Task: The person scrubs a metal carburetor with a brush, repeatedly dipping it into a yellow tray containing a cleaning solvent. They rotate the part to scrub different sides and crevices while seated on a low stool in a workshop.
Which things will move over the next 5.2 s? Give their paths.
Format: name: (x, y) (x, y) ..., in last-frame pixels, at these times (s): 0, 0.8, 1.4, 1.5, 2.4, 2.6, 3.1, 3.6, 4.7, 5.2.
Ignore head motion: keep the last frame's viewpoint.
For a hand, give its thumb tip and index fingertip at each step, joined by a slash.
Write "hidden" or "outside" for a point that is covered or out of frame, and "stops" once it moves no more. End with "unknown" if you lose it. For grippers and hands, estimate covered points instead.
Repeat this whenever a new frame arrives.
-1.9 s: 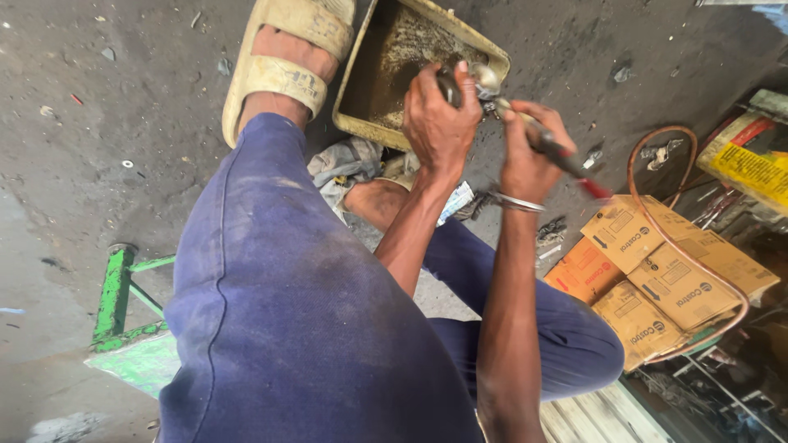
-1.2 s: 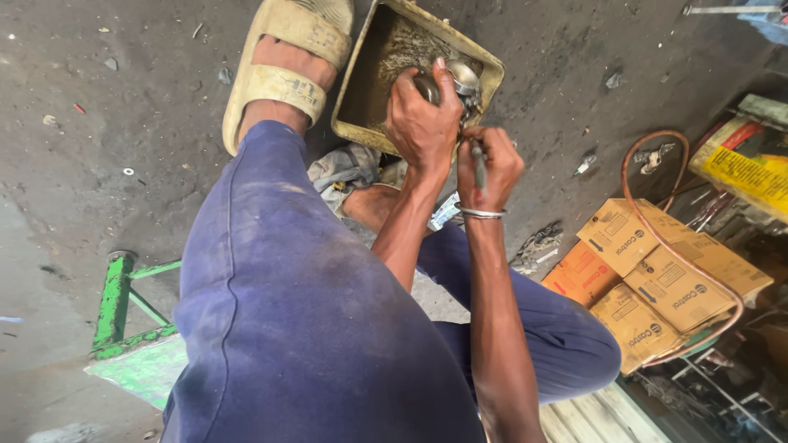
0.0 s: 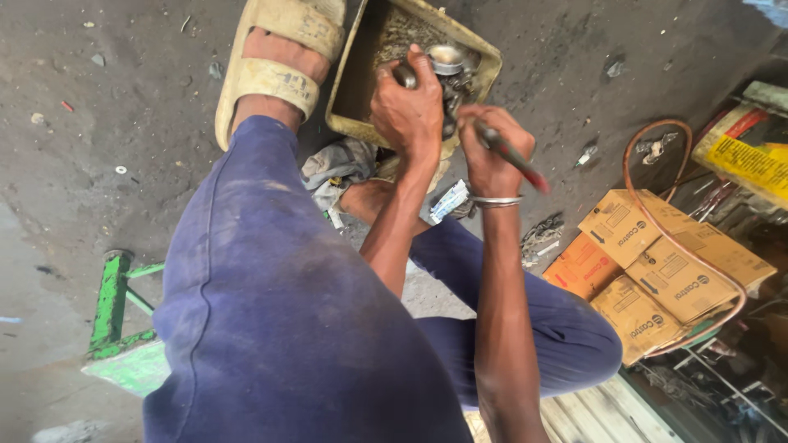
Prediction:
metal carburetor: (449, 81) (454, 58) (534, 105) (534, 106) (486, 76) (459, 65) (450, 66) (461, 70) stops
brush with black and red handle: (500, 145) (469, 121) (374, 123) (390, 112) (440, 128) (451, 132) (571, 154) (541, 154) (513, 154) (517, 144)
left hand: (413, 40)/(395, 59) outside/(399, 21) (535, 42)/(493, 54) (533, 42)/(491, 55) (463, 3)/(445, 35) outside/(403, 9) (410, 4)/(390, 29) (422, 22)/(404, 45) (429, 31)/(413, 51) (425, 27)/(410, 49)
right hand: (468, 121)/(470, 113) (439, 85)/(437, 74) (354, 110)/(351, 99) (367, 99)/(366, 89) (407, 123)/(410, 115) (442, 128)/(447, 124) (522, 118)/(545, 109) (493, 114)/(502, 105) (489, 117)/(485, 108) (490, 112)/(491, 103)

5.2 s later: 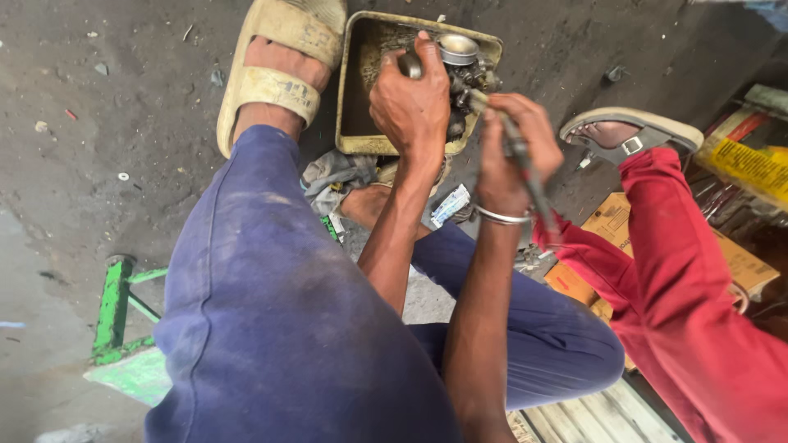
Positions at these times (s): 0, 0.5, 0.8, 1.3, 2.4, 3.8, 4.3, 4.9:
metal carburetor: (462, 76) (451, 75) (449, 76) (449, 80) (450, 78) (453, 93) (464, 94) (473, 103)
brush with black and red handle: (517, 150) (492, 156) (512, 142) (492, 149) (497, 149) (540, 144) (542, 151) (588, 151)
left hand: (425, 34)/(411, 56) (410, 38)/(400, 60) (406, 37)/(391, 61) (410, 42)/(390, 63) (415, 35)/(395, 57) (436, 36)/(423, 38) (446, 48)/(431, 43) (461, 72)/(459, 50)
right hand: (490, 119)/(491, 110) (473, 125)/(472, 121) (485, 110)/(485, 104) (480, 113)/(479, 106) (475, 124)/(471, 115) (516, 105)/(522, 97) (506, 112)/(506, 107) (530, 114)/(537, 107)

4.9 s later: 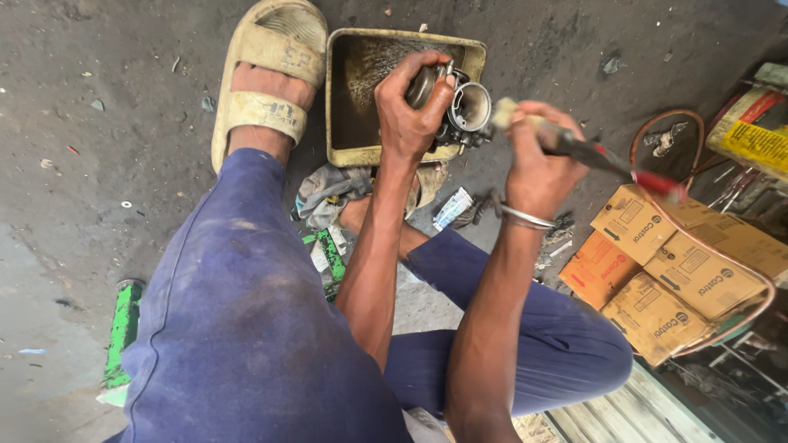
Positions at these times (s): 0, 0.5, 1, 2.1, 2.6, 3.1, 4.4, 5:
metal carburetor: (458, 108) (454, 115) (475, 89) (482, 98) (593, 82) (631, 115) (416, 96) (418, 111)
brush with black and red handle: (579, 148) (547, 148) (526, 147) (546, 135) (436, 131) (377, 152) (583, 147) (504, 152)
left hand: (444, 78)/(440, 57) (430, 63)/(445, 66) (435, 40)/(425, 59) (510, 142)/(484, 41) (611, 169)/(618, 44) (655, 210)/(667, 99) (441, 123)/(410, 53) (439, 158)/(418, 69)
right hand: (516, 115)/(523, 108) (512, 122)/(517, 116) (486, 126)/(487, 113) (536, 107)/(513, 114) (415, 120)/(414, 117) (370, 136)/(375, 123) (523, 149)/(534, 141) (459, 128)/(465, 119)

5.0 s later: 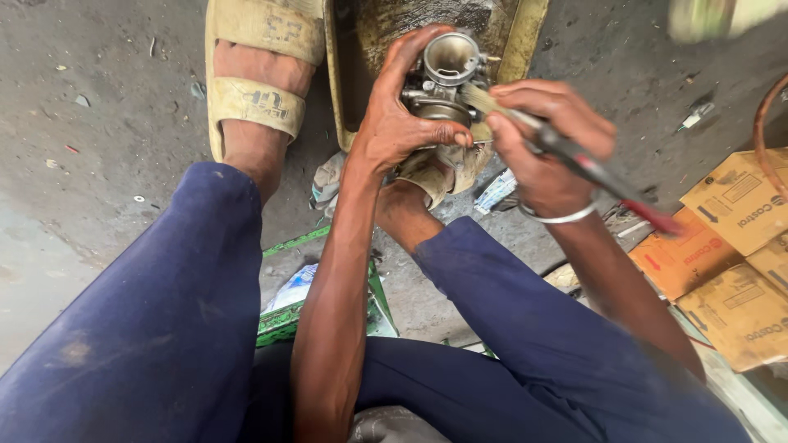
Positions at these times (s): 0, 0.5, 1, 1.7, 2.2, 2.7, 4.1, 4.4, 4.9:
brush with black and red handle: (560, 149) (548, 155) (540, 157) (553, 158) (529, 168) (527, 161) (576, 171) (533, 166) (558, 136)
left hand: (473, 149)/(449, 31) (479, 159)/(457, 38) (478, 157)/(456, 38) (479, 160)/(458, 42) (482, 152)/(453, 32) (482, 144)/(453, 38) (447, 141)/(428, 34) (451, 140)/(441, 40) (457, 130)/(440, 42)
right hand: (499, 115)/(508, 103) (497, 114)/(500, 105) (492, 122)/(491, 116) (504, 120)/(503, 109) (496, 124)/(496, 114) (492, 121)/(489, 122) (523, 115)/(534, 112) (492, 109)/(493, 108) (515, 87)/(522, 77)

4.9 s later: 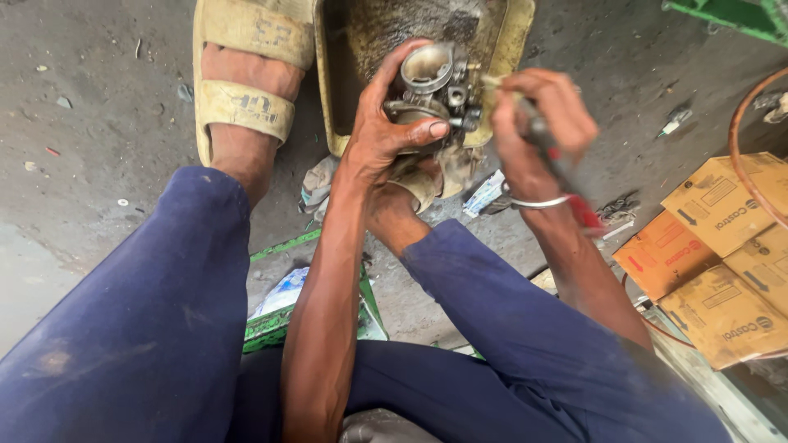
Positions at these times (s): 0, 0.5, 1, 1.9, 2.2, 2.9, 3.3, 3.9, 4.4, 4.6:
metal carburetor: (436, 98) (445, 104) (438, 111) (429, 118) (423, 107) (418, 82) (422, 85) (415, 87) stops
brush with black and red handle: (544, 141) (601, 110) (580, 100) (575, 128) (558, 131) (509, 161) (507, 154) (495, 159) (530, 131) (519, 128)
left hand: (446, 136)/(429, 48) (462, 140)/(442, 58) (436, 143)/(436, 57) (386, 136)/(422, 62) (386, 123)/(412, 50) (431, 99)/(390, 39) (440, 97)/(396, 42) (424, 95)/(389, 52) (393, 85)/(376, 51) (400, 91)/(385, 53)
right hand: (502, 94)/(510, 85) (513, 85)/(521, 76) (503, 82)/(510, 73) (490, 105)/(489, 99) (490, 114)/(490, 105) (472, 114)/(465, 113) (472, 112)/(469, 111) (467, 120)/(467, 113) (476, 109)/(486, 87) (456, 111)/(462, 96)

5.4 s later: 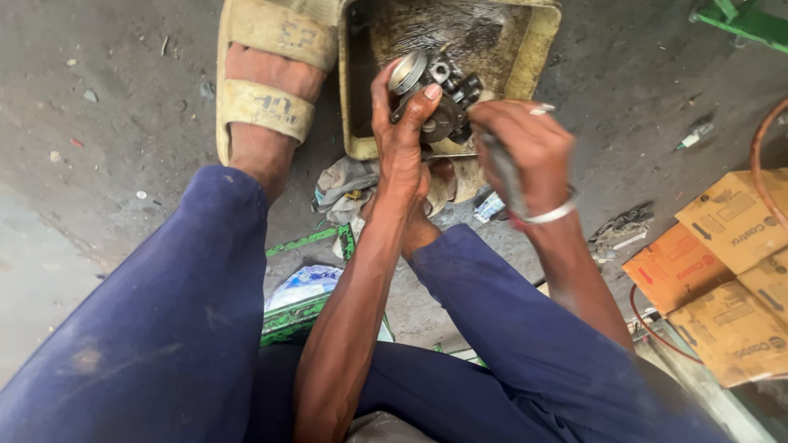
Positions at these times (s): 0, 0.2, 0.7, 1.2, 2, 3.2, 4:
metal carburetor: (433, 96) (425, 95) (376, 64) (372, 77) (395, 96) (406, 99) (410, 103)
brush with black and red handle: (501, 162) (562, 140) (453, 153) (395, 178) (483, 166) (526, 96) (542, 135)
left hand: (427, 96)/(405, 61) (419, 90)/(390, 60) (408, 91)/(358, 33) (410, 104)/(353, 31) (393, 84)/(363, 50) (402, 104)/(374, 48) (404, 113)/(382, 50)
right hand: (484, 126)/(481, 114) (532, 104)/(533, 96) (436, 105)/(424, 90) (386, 171)/(373, 153) (454, 131)/(456, 120) (474, 87)/(482, 81) (469, 104)/(474, 94)

